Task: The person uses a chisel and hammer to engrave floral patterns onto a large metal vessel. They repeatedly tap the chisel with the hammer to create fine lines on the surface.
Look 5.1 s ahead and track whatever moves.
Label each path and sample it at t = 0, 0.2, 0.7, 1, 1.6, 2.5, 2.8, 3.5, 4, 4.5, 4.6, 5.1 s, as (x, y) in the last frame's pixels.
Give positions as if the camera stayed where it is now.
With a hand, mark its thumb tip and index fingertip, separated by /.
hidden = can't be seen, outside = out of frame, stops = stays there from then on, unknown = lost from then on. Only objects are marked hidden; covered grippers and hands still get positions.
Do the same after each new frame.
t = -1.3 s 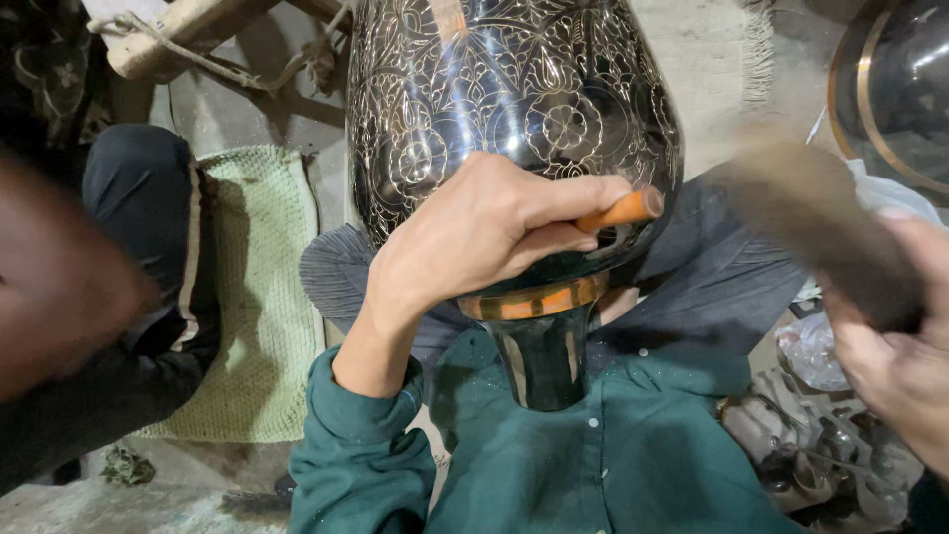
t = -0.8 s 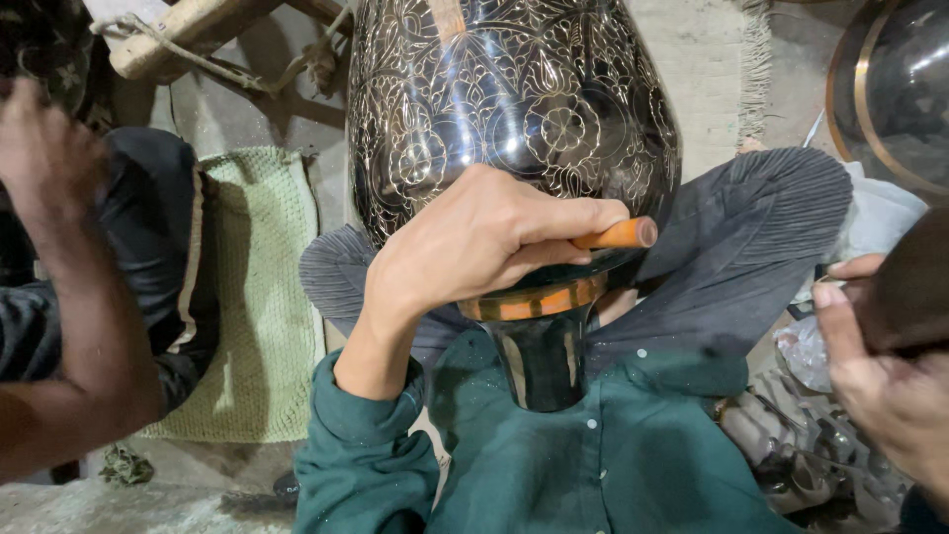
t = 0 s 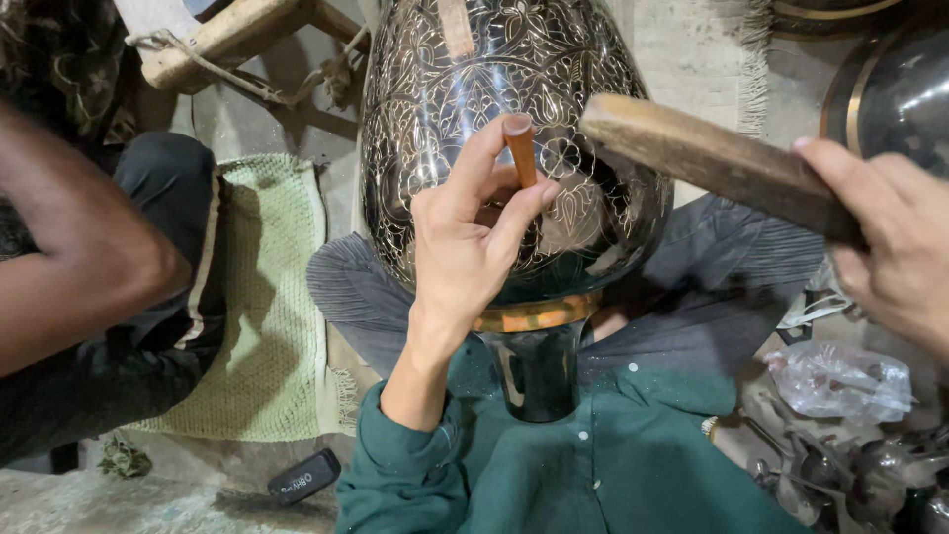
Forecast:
orange-handled chisel: (523, 160) (522, 163) (510, 187) (511, 185) (514, 181) (625, 185) (646, 226) (641, 190) (554, 144) (560, 151) (553, 170) (501, 224)
flat wooden mallet stick: (734, 166) (755, 114) (644, 73) (617, 145) (726, 125) (887, 227) (770, 288) (789, 253) (730, 213) (859, 56) (735, 127) (730, 142)
left hand: (547, 186)/(519, 115) (540, 189)/(516, 119) (531, 209)/(503, 170) (512, 220)/(496, 201) (545, 202)/(504, 147) (611, 226)/(643, 162) (619, 262)/(665, 219) (620, 227)/(655, 180) (571, 186)/(563, 99) (562, 187)/(563, 106) (559, 189)/(554, 128) (543, 215)/(492, 202)
right hand: (841, 238)/(805, 154) (851, 176)/(845, 106) (830, 150)/(789, 84) (831, 126)/(771, 56) (866, 115)/(803, 48) (832, 279)/(861, 243) (771, 334)/(829, 304) (799, 315)/(862, 291) (785, 300)/(792, 220) (849, 212)/(851, 134) (833, 208)/(834, 125) (837, 199)/(824, 104)

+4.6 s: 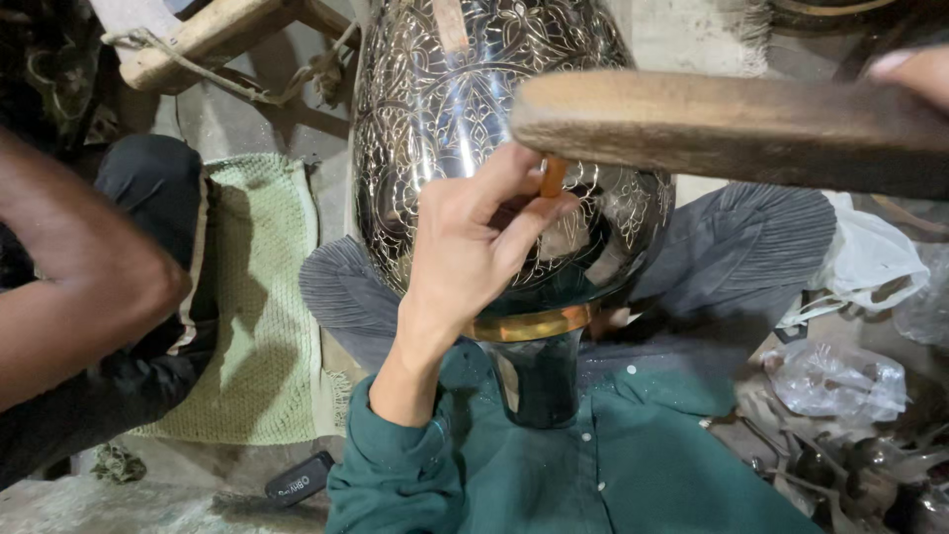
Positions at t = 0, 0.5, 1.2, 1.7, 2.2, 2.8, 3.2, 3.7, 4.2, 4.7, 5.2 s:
orange-handled chisel: (552, 178) (499, 232) (506, 205) (536, 193) (542, 214) (421, 196) (365, 188) (311, 180) (334, 155) (347, 172) (273, 232)
flat wooden mallet stick: (734, 131) (728, 146) (653, 110) (706, 116) (703, 153) (662, 154) (694, 188) (694, 346) (669, 371) stops
large engraved metal vase: (512, 163) (512, 163) (512, 163) (512, 163) (512, 163) (512, 163) (512, 163) (512, 163) (514, 165) (500, 176) (491, 199)
left hand: (557, 197)/(553, 136) (541, 222)/(490, 210) (541, 215)/(502, 176) (547, 219)/(539, 192) (554, 222)/(543, 196) (564, 232)/(538, 210) (548, 230)/(538, 217) (326, 181)/(336, 177) (347, 158)/(356, 168) (353, 181)/(373, 176) (301, 242)/(301, 231)
right hand: (831, 213)/(833, 130) (836, 204)/(823, 110) (829, 177)/(806, 94) (824, 173)/(798, 90) (826, 171)/(796, 86) (825, 177)/(792, 90) (853, 213)/(815, 112) (660, 357)/(710, 320) (697, 135)/(657, 166) (669, 178)/(676, 150) (637, 341)/(683, 302)

